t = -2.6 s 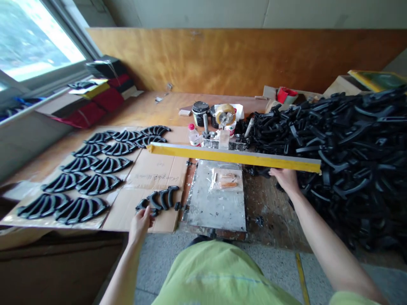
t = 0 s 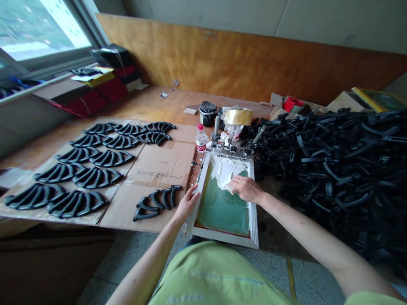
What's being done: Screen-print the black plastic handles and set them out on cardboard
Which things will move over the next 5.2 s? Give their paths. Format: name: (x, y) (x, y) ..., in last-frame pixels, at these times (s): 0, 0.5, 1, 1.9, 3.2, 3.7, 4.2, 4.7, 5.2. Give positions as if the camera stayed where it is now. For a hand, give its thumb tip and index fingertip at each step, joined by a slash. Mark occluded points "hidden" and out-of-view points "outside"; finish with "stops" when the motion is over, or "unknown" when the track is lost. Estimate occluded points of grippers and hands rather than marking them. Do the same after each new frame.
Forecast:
screen-printing frame with green mesh: (225, 199) (226, 200) (247, 157) (240, 150) stops
small ink squeegee: (230, 186) (227, 174) (236, 143) stops
bunch of black plastic handles: (158, 202) (158, 202) (158, 202) (143, 206) (139, 201) (138, 202) (140, 197) (153, 154) (144, 147)
black plastic handle: hidden hidden (234, 185) (135, 235) (126, 220) (118, 221) (119, 212) hidden hidden
left hand: (200, 193)/(198, 187) (200, 192)/(198, 185) (192, 149)/(202, 150) (138, 228)/(151, 229) (147, 214)/(145, 210) (136, 215)/(134, 210) (140, 206)/(142, 205) (156, 159)/(155, 159) (146, 158)/(145, 153)
right hand: (236, 186)/(231, 188) (230, 178)/(226, 172) unknown

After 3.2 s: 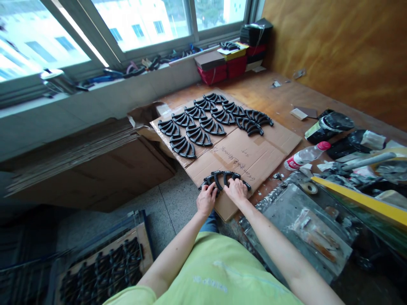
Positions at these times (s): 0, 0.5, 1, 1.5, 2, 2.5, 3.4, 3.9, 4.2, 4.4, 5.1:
screen-printing frame with green mesh: (372, 213) (372, 213) (372, 213) (372, 213) (372, 213) (372, 213) (372, 213) (372, 213) (365, 231) (360, 239) (386, 230)
bunch of black plastic handles: (221, 179) (219, 178) (221, 175) (244, 143) (240, 132) (244, 139) stops
black plastic handle: (205, 186) (201, 182) (204, 175) hidden hidden hidden hidden hidden hidden hidden hidden
black plastic handle: hidden hidden hidden hidden hidden hidden outside (321, 236) (323, 238) (322, 237) (313, 228)
left hand: (216, 189)/(214, 184) (209, 184)/(208, 178) (214, 179)/(214, 178) (243, 148)/(240, 146) (235, 141)/(235, 136) (237, 186)/(232, 185) (239, 192)/(231, 187) (310, 186)/(302, 182) (360, 195)/(350, 198) (359, 203)/(349, 203) (368, 200)/(351, 215)
right hand: (226, 186)/(230, 184) (226, 186)/(229, 184) (224, 184)/(226, 182) (244, 154)/(246, 155) (238, 144)/(241, 141) (312, 220)/(307, 212) outside (330, 251)/(321, 236) (346, 263)/(337, 243) (323, 247)/(326, 232) (313, 231)/(316, 220)

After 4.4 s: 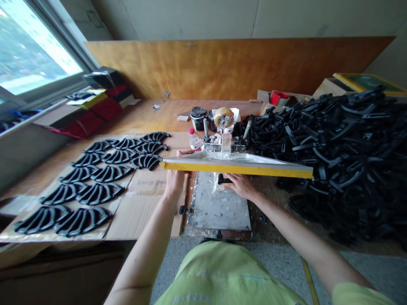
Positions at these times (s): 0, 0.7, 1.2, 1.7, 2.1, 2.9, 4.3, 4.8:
screen-printing frame with green mesh: (233, 164) (233, 153) (233, 153) (229, 191) (224, 198) (223, 198) (230, 155) (230, 155)
small ink squeegee: (226, 145) (226, 145) (226, 145) (226, 145) (225, 160) (221, 181) (227, 144) (227, 144)
black plastic handle: (225, 180) (222, 179) (222, 181) hidden hidden hidden (161, 210) (161, 208)
black plastic handle: hidden hidden hidden hidden hidden hidden (284, 180) (235, 176)
left hand: (182, 155)/(192, 156) (184, 151)/(191, 161) (183, 150)/(192, 162) (188, 176)/(195, 178) (199, 193)/(196, 184) (199, 192)/(197, 185) (166, 205)/(168, 217) (175, 165)/(182, 169)
right hand: (229, 184)/(225, 175) (222, 180)/(220, 173) (219, 176)/(220, 176) (254, 158)/(253, 156) (225, 162)/(225, 160) (227, 182)/(223, 183) (282, 179)/(277, 179) (241, 179)/(237, 176)

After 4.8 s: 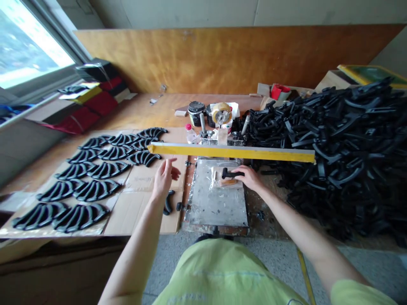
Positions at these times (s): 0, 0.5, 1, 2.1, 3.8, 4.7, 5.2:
screen-printing frame with green mesh: (228, 152) (222, 188) (220, 192) (230, 150) (223, 185) (220, 192) (221, 192)
small ink squeegee: (223, 137) (223, 137) (217, 169) (216, 140) (216, 140) (211, 174) (216, 152)
black plastic handle: (232, 174) hidden hidden (225, 176) (153, 210) stops
left hand: (170, 162)/(177, 166) (183, 175)/(191, 174) (196, 190)/(193, 183) (176, 147)/(190, 147) (179, 171)/(190, 170) (195, 191)/(193, 184) (192, 187)/(190, 179)

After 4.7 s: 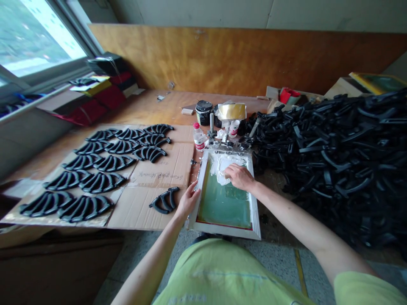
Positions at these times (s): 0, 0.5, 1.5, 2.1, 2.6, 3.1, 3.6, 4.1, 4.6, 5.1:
screen-printing frame with green mesh: (226, 193) (228, 193) (238, 155) (238, 155) (228, 194) (225, 193) (226, 194) (239, 167) (248, 148) (248, 148)
small ink squeegee: (227, 175) (230, 153) (239, 142) (239, 142) (239, 142) (227, 178) (229, 179) (232, 140) stops
bunch of black plastic handles: (165, 201) (165, 201) (165, 201) (165, 201) (165, 201) (165, 201) (165, 201) (165, 201) (165, 201) (156, 205)
black plastic handle: hidden hidden hidden (227, 178) hidden hidden hidden hidden (216, 187) (143, 226)
right hand: (231, 179)/(227, 180) (231, 156)/(229, 145) (289, 185)/(283, 187) (228, 181)/(225, 179) (256, 158)/(256, 150) (233, 179)/(229, 180) (231, 181)/(226, 180) (259, 153)/(258, 151) (222, 190)/(223, 189) (168, 204)/(169, 200)

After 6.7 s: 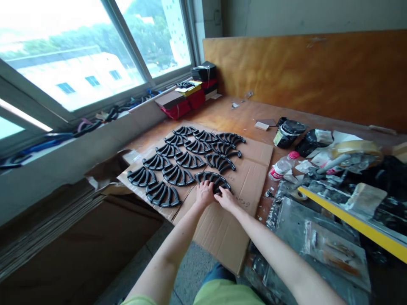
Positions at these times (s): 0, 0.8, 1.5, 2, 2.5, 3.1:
screen-printing frame with green mesh: (359, 220) (359, 220) (359, 220) (359, 220) (337, 267) (306, 261)
small ink squeegee: (365, 200) (365, 200) (365, 200) (365, 200) (365, 200) (338, 242)
black plastic handle: hidden hidden outside (335, 251) hidden hidden
left hand: (218, 194)/(214, 185) (242, 219)/(232, 207) (276, 238)/(267, 223) (334, 225)/(318, 214) (332, 247)/(319, 238) (296, 251)/(282, 229)
right hand: (216, 196)/(219, 188) outside outside (343, 261)/(330, 249) unknown

